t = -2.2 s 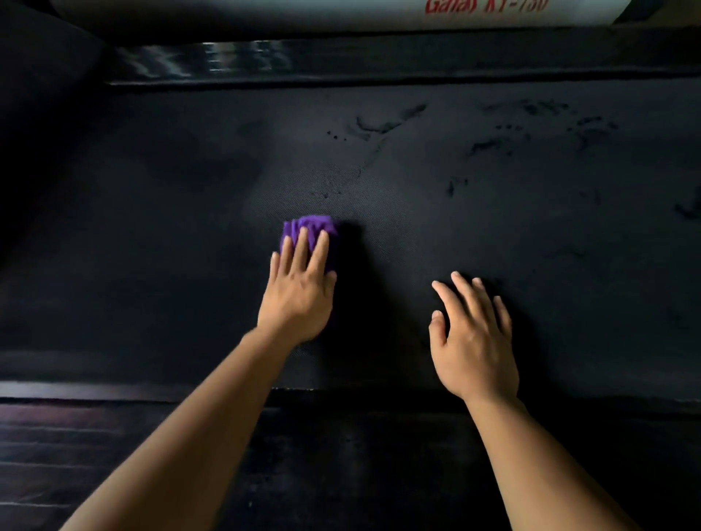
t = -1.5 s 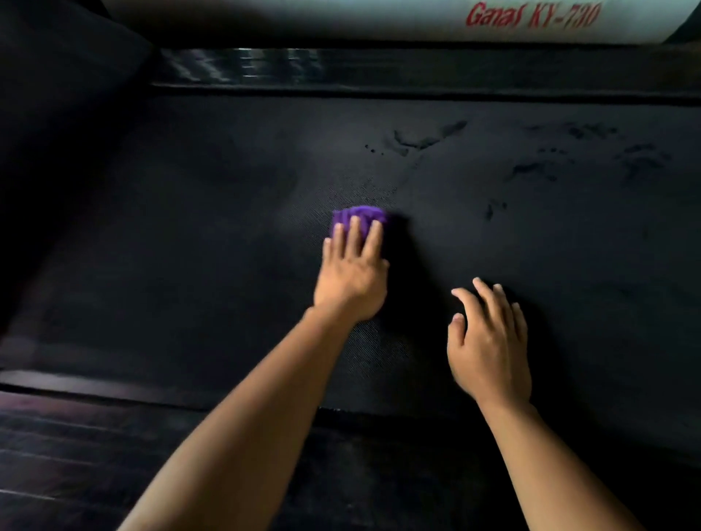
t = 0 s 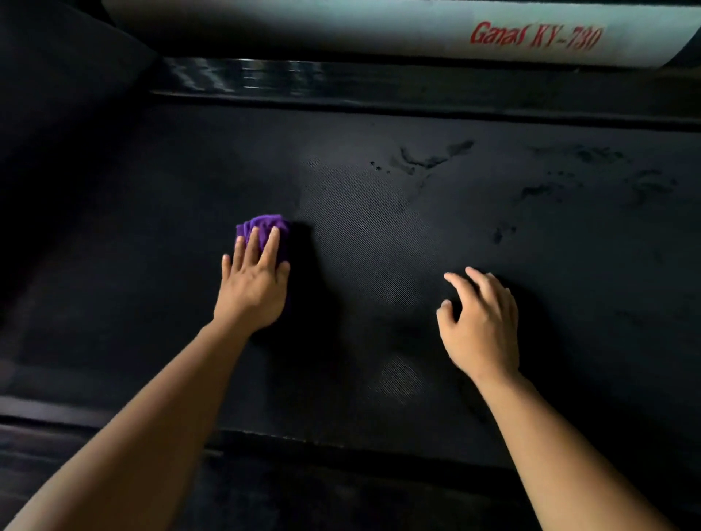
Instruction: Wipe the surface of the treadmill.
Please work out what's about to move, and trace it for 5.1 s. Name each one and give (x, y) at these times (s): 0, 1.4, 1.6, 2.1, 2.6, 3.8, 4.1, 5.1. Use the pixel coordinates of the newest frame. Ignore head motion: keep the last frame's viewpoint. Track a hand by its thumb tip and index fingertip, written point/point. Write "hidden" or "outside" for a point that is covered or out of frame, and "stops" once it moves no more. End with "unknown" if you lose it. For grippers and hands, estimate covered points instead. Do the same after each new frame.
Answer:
purple cloth: (263, 232) (311, 150) (382, 164) (378, 188) (376, 216) (302, 163) (385, 159) (388, 195)
left hand: (283, 261)/(273, 227) (332, 178)/(323, 150) (400, 196)/(395, 165) (398, 216)/(391, 184) (391, 247)/(389, 211) (319, 187)/(311, 158) (403, 192)/(398, 161) (405, 231)/(402, 192)
right hand: (451, 304)/(454, 279) (440, 250)/(445, 225) stops

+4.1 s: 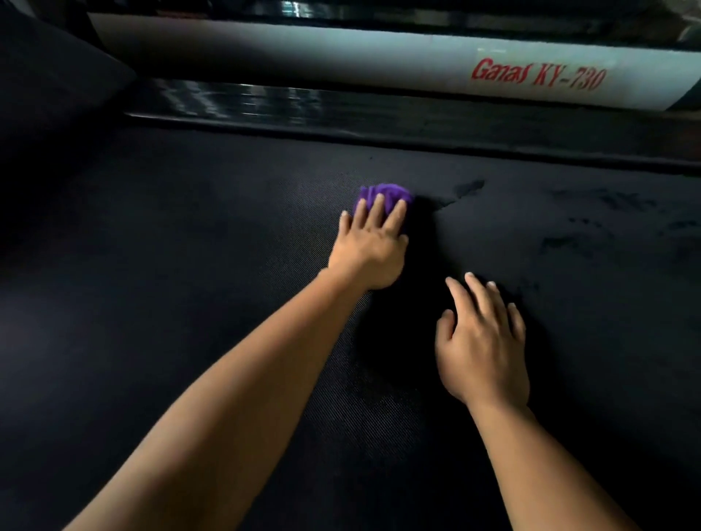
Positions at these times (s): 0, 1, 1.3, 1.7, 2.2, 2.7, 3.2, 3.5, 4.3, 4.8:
purple cloth: (384, 199) (388, 244) (378, 240) (373, 210) (258, 213) (305, 142) (362, 206) (300, 159) (339, 196) (409, 186)
left hand: (405, 238)/(400, 201) (407, 289)/(404, 240) (398, 278)/(394, 232) (391, 247)/(384, 206) (279, 247)/(269, 209) (333, 167)/(318, 139) (357, 244)/(368, 204) (312, 188)/(308, 155) (345, 227)/(346, 192) (420, 225)/(420, 189)
right hand: (450, 315)/(454, 282) (452, 314)/(456, 283) (452, 315)/(455, 283) (450, 315)/(454, 282) (434, 277)/(446, 254) (426, 264)/(442, 242) (430, 264)/(441, 243) stops

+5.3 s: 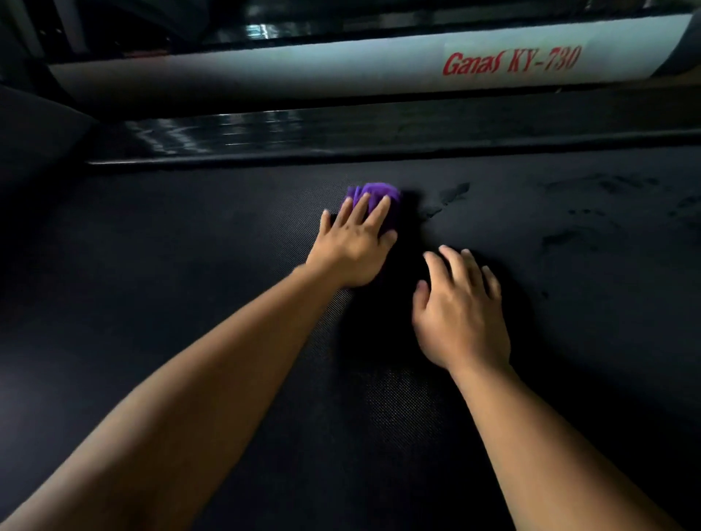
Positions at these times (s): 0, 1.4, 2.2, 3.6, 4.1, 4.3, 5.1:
purple cloth: (373, 199) (370, 198) (386, 187) (459, 360) (308, 369) (464, 389) (459, 414)
left hand: (391, 231)/(382, 195) (393, 233)/(380, 196) (417, 219)/(403, 187) (516, 439)/(488, 361) (368, 417)/(329, 355) (523, 464)/(489, 383) (508, 496)/(486, 409)
right hand: (426, 286)/(434, 258) (430, 284)/(434, 258) (430, 284)/(435, 258) (574, 474)/(560, 414) (597, 527)/(581, 453) stops

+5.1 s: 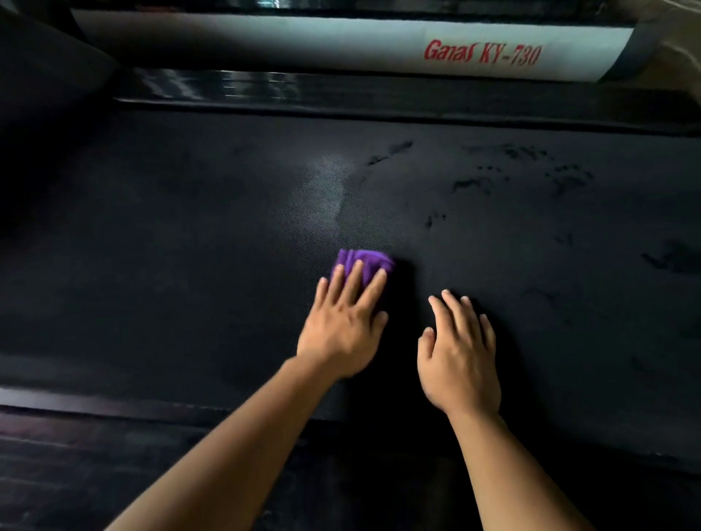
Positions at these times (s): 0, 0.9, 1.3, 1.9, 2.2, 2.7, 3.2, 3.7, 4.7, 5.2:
purple cloth: (363, 268) (346, 318) (316, 259) (252, 264) (370, 309) (282, 260) (294, 317) (392, 312) (421, 322) (532, 313)
left hand: (383, 312)/(380, 268) (354, 367)/(361, 318) (340, 296)/(332, 255) (281, 296)/(269, 258) (385, 354)/(390, 308) (312, 295)/(299, 255) (315, 364)/(309, 306) (420, 360)/(411, 308) (443, 361)/(426, 314) (558, 363)/(545, 314)
right hand: (433, 331)/(439, 302) (432, 329)/(437, 302) (433, 331)/(437, 303) (432, 333)/(436, 305) (431, 332)/(435, 305) (431, 330)/(435, 302) (431, 331)/(434, 301) (450, 331)/(435, 307) (580, 359)/(574, 327) (581, 364)/(576, 331)

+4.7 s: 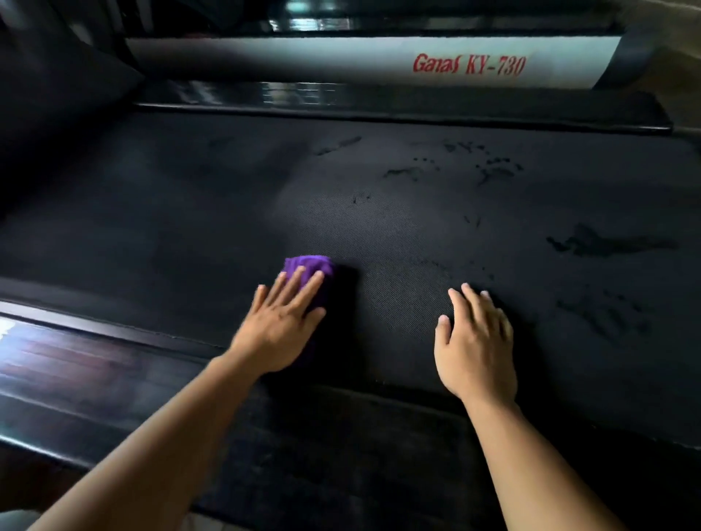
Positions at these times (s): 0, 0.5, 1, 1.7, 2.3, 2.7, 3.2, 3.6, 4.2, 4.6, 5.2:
purple cloth: (308, 275) (408, 275) (273, 247) (259, 252) (334, 285) (314, 209) (352, 286) (396, 243) (392, 250) (535, 271) (510, 235)
left hand: (321, 308)/(318, 271) (425, 320)/(423, 278) (293, 280)/(282, 245) (274, 283)/(269, 249) (344, 324)/(346, 284) (335, 237)/(326, 209) (355, 329)/(361, 286) (419, 281)/(409, 243) (405, 281)/(403, 246) (554, 320)/(553, 276) (534, 271)/(526, 236)
right hand: (446, 318)/(457, 295) (451, 325)/(460, 299) (448, 320)/(458, 296) (450, 319)/(458, 295) (450, 318)/(458, 294) (450, 319)/(458, 295) (459, 326)/(462, 302) (565, 379)/(577, 347) (588, 395)/(602, 361) (590, 405)/(599, 364) (596, 407)/(601, 359)

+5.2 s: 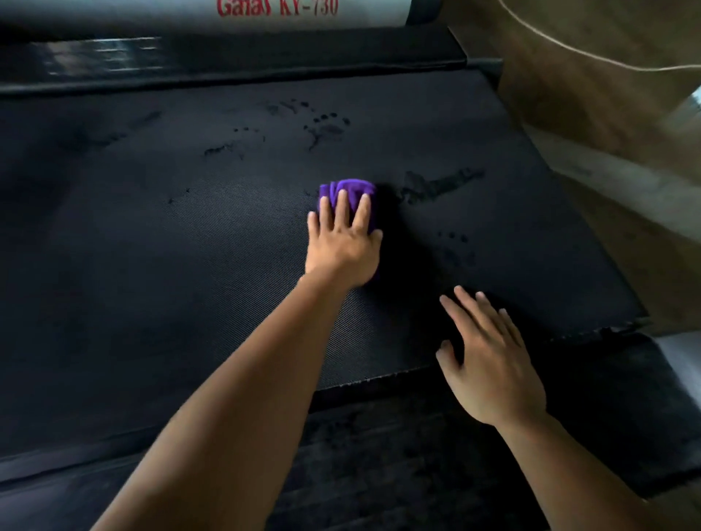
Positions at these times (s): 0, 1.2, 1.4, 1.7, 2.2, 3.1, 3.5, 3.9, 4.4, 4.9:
purple cloth: (346, 199) (386, 269) (375, 209) (372, 261) (322, 190) (239, 259) (67, 274) (94, 181) (65, 231) (181, 185)
left hand: (376, 231)/(363, 196) (405, 306)/(398, 259) (398, 239)/(388, 201) (395, 299)/(384, 253) (352, 223)/(338, 187) (260, 294)/(252, 249) (108, 305)/(84, 265) (137, 206)/(111, 174) (94, 263)/(81, 224) (207, 215)/(198, 180)
right hand: (445, 346)/(443, 299) (446, 347)/(446, 303) (445, 344)/(444, 300) (446, 343)/(445, 301) (446, 343)/(444, 301) (304, 323)/(306, 284) (243, 261)/(250, 232) (242, 243)/(257, 217) (249, 236)/(257, 213) (249, 239)/(258, 217)

